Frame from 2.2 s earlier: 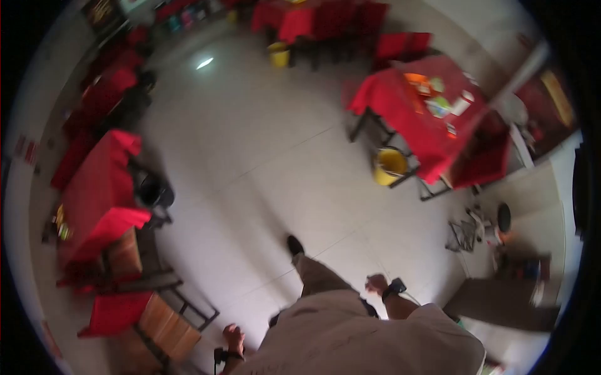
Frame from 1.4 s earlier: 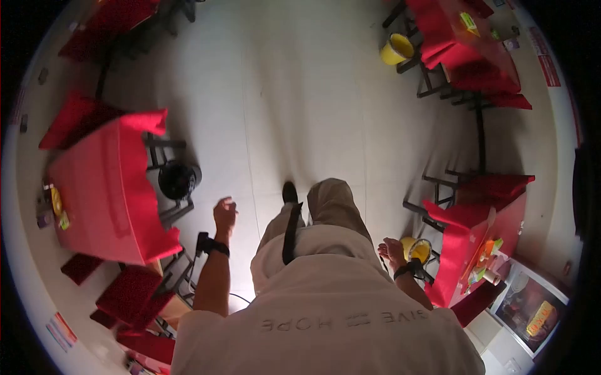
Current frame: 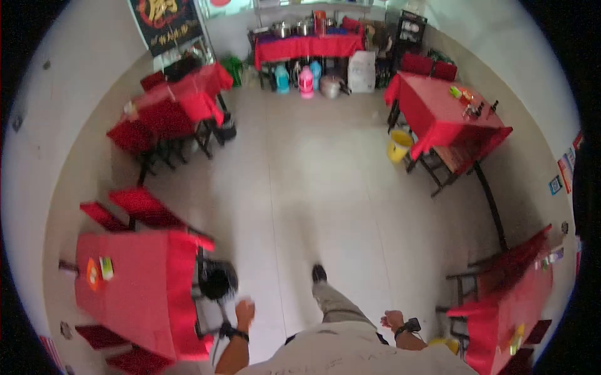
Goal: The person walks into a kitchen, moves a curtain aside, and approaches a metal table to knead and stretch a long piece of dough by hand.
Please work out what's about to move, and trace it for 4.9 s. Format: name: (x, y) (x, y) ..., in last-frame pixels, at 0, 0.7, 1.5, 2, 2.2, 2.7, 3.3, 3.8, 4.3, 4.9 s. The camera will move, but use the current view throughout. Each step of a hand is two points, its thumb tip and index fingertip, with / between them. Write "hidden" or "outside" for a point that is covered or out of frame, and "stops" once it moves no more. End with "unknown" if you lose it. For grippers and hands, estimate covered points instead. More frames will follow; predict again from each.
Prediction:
black printed door curtain: (172, 21) (172, 21) (172, 21) (172, 21) (172, 21) (172, 21) (179, 10) (196, 6) (201, 2) hidden
left hand: (253, 305)/(252, 304) (231, 181)/(230, 184) (210, 70)/(208, 72) (206, 34)/(204, 35) (203, 33)/(201, 33) (180, 35)/(178, 35) (169, 34)/(168, 34) (173, 31)/(172, 31) (195, 23)/(196, 23) (210, 19)/(211, 20)
right hand: (383, 309)/(384, 314) (330, 141)/(330, 145) (260, 41)/(260, 44) (232, 14)/(224, 19) (224, 16)/(217, 21) (193, 20)/(190, 24) (178, 18)/(179, 17) (194, 3)/(199, 1) outside outside

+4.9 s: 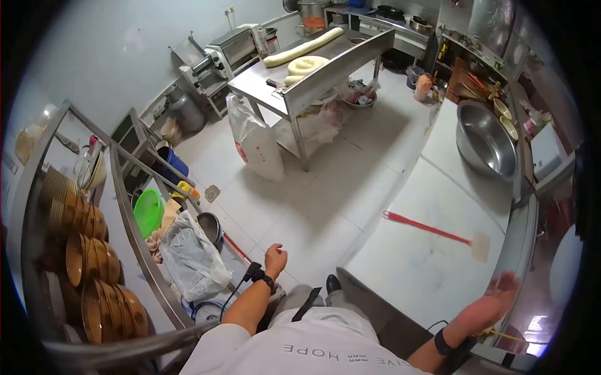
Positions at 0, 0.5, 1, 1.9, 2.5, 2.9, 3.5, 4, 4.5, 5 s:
long dough log: (305, 48) (305, 48) (305, 48) (305, 48) (305, 48) (307, 45) (312, 42) (314, 50) (314, 44) (319, 52)
left hand: (284, 250)/(281, 244) (236, 207)/(236, 204) (198, 179)/(199, 179) (176, 113)/(178, 113) (192, 92)/(193, 92) (232, 63)/(233, 63) (282, 37)/(285, 37) (311, 39)/(316, 40) (306, 44)/(314, 44) (321, 50)/(323, 52)
right hand: (508, 297)/(517, 280) (337, 144)/(347, 135) (247, 95)/(251, 93) (228, 73)/(234, 75) (265, 58)/(274, 60) (272, 63)/(282, 62) (283, 55)/(291, 56) (316, 49)/(322, 53) (308, 48)/(313, 50) (319, 53)/(320, 55)

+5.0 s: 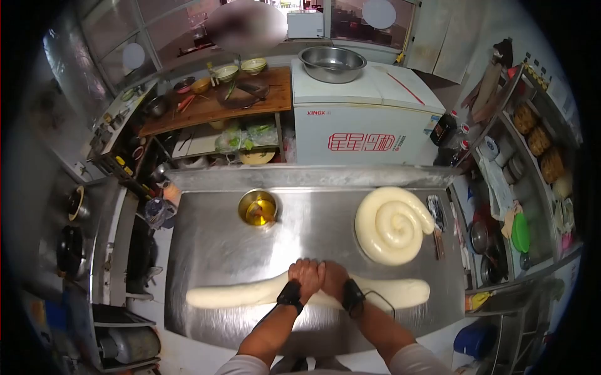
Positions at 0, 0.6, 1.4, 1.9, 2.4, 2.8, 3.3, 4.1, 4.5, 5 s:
long dough log: (308, 286) (294, 298) (306, 309) (309, 292) (307, 305) (301, 294) (292, 302) (268, 296) (269, 300) (254, 290)
left hand: (321, 266)/(315, 268) (299, 295)/(298, 286) (272, 333)/(266, 315) (265, 263)/(270, 255) (247, 327)/(243, 313) (244, 271)/(244, 271) (224, 325)/(225, 321) (217, 292)/(214, 283) (206, 303)/(208, 295) (210, 259)/(210, 260)
right hand: (316, 277)/(319, 274) (295, 298)/(295, 291) (269, 325)/(267, 310) (261, 269)/(266, 268) (246, 325)/(245, 307) (245, 280)/(249, 279) (227, 325)/(229, 313) (217, 300)/(222, 287) (208, 301)/(209, 291) (209, 264)/(213, 260)

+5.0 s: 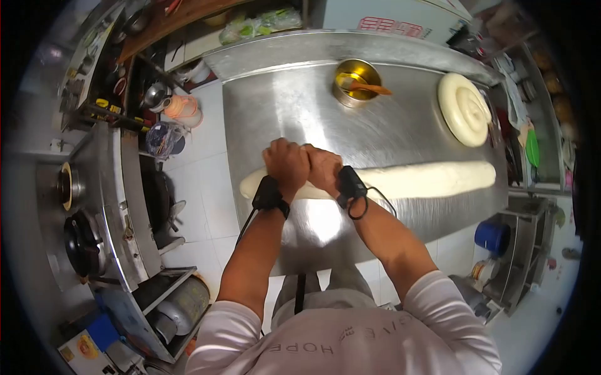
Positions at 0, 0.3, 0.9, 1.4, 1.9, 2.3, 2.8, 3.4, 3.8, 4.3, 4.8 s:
long dough log: (366, 183) (384, 192) (379, 180) (373, 186) (389, 182) (393, 183) (404, 173) (419, 167) (420, 183) (413, 165) (434, 198)
left hand: (304, 155)/(300, 158) (292, 237)/(290, 221) (277, 146)/(274, 147) (278, 205)/(271, 201) (275, 181)/(271, 170) (285, 189)/(278, 181) (294, 165)/(288, 160) (418, 153)/(412, 155) (424, 177)/(417, 175) (431, 143)/(424, 150) (453, 191)/(449, 185)
right hand: (302, 163)/(305, 157) (290, 231)/(290, 214) (278, 159)/(284, 154) (282, 206)/(281, 192) (276, 201)/(284, 172) (374, 188)/(382, 171) (390, 165)/(402, 152) (412, 163)/(411, 158) (434, 191)/(434, 182) (425, 155)/(426, 154) (444, 208)/(448, 198)

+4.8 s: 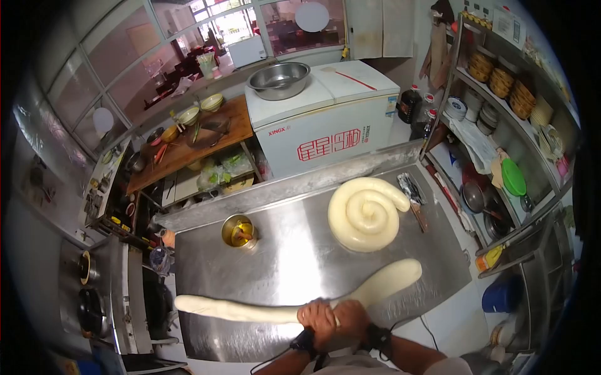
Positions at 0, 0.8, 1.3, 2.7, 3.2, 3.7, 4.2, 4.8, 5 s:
long dough log: (305, 314) (313, 303) (312, 286) (352, 304) (338, 280) (340, 291) (339, 285) (355, 275) (370, 275)
left hand: (327, 305)/(326, 300) (338, 295)/(335, 294) (338, 262)/(335, 267) (377, 303)/(372, 296) (374, 254)/(370, 260) (392, 278)/(390, 273) (395, 269)/(392, 271) (395, 247)/(391, 253) (400, 260)/(392, 264)
right hand: (327, 321)/(333, 312) (338, 307)/(343, 297) (340, 271)/(342, 267) (379, 310)/(377, 300) (370, 262)/(373, 257) (392, 284)/(392, 279) (397, 277)/(399, 273) (395, 254)/(398, 250) (399, 274)/(402, 266)

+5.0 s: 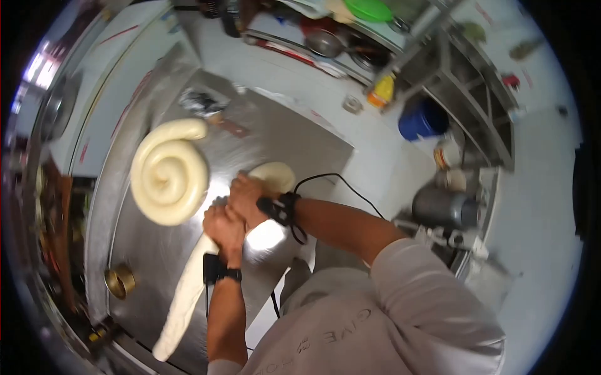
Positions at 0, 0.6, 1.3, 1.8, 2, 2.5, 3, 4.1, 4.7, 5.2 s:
long dough log: (208, 246) (219, 223) (224, 241) (202, 265) (209, 267) (204, 259) (203, 268) (203, 264) (207, 265) (185, 307)
left hand: (228, 204)/(227, 211) (233, 186)/(229, 189) (256, 187)/(251, 182) (261, 188)/(260, 192) (275, 191)/(274, 191) (248, 154)/(247, 160) (266, 157)/(261, 157) (287, 166)/(284, 170) (238, 285)/(213, 287) (185, 347)/(159, 340)
right hand: (243, 216)/(239, 204) (240, 197)/(240, 189) (262, 195)/(261, 188) (268, 196)/(257, 179) (284, 206)/(276, 189) (260, 176)/(258, 159) (266, 171)/(267, 163) (287, 177)/(284, 169) (311, 174)/(288, 148) (236, 270)/(199, 255)

